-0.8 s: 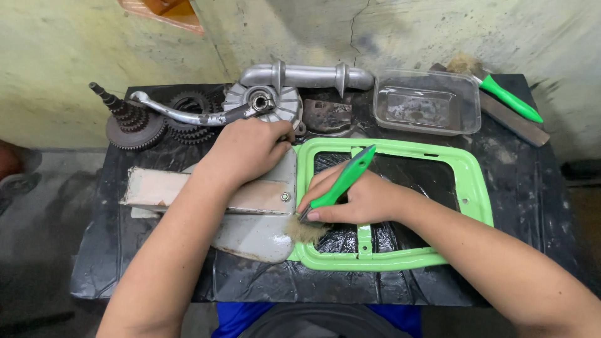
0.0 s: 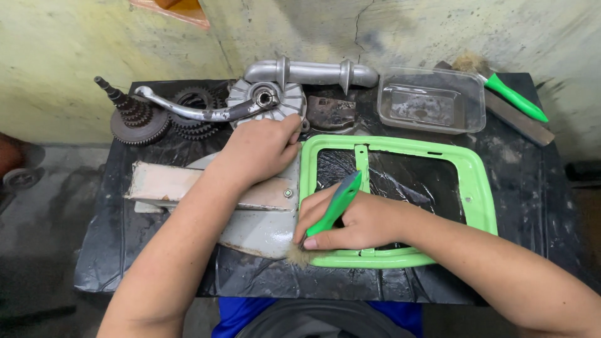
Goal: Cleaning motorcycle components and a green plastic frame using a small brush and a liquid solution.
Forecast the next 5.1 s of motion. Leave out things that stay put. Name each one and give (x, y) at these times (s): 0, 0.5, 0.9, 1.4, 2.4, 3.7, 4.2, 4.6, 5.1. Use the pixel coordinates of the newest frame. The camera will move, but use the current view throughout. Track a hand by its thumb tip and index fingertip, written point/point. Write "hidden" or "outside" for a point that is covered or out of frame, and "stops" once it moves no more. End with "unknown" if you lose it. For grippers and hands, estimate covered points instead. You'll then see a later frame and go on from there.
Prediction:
green-handled paintbrush: (326, 222) (339, 170) (325, 214) (342, 154) (375, 125) (365, 142) (357, 174) (345, 194) (358, 168)
right hand: (305, 245)/(289, 243) (313, 171)/(306, 163) (302, 235)/(292, 233) (320, 157)/(313, 144) (361, 120)/(357, 121) (336, 149)/(338, 134) (325, 183)/(326, 190) (315, 205)/(318, 210) (321, 171)/(323, 179)

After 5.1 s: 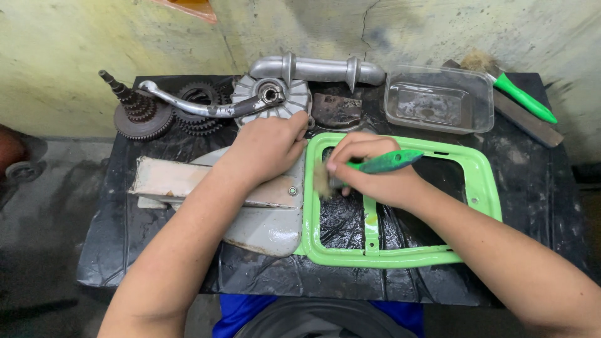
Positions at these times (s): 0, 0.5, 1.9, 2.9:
green-handled paintbrush: (364, 167) (367, 161) (348, 175) (353, 176)
right hand: (327, 169)/(329, 178) (332, 155)/(333, 170) (323, 187)/(319, 175) (326, 174)/(317, 158)

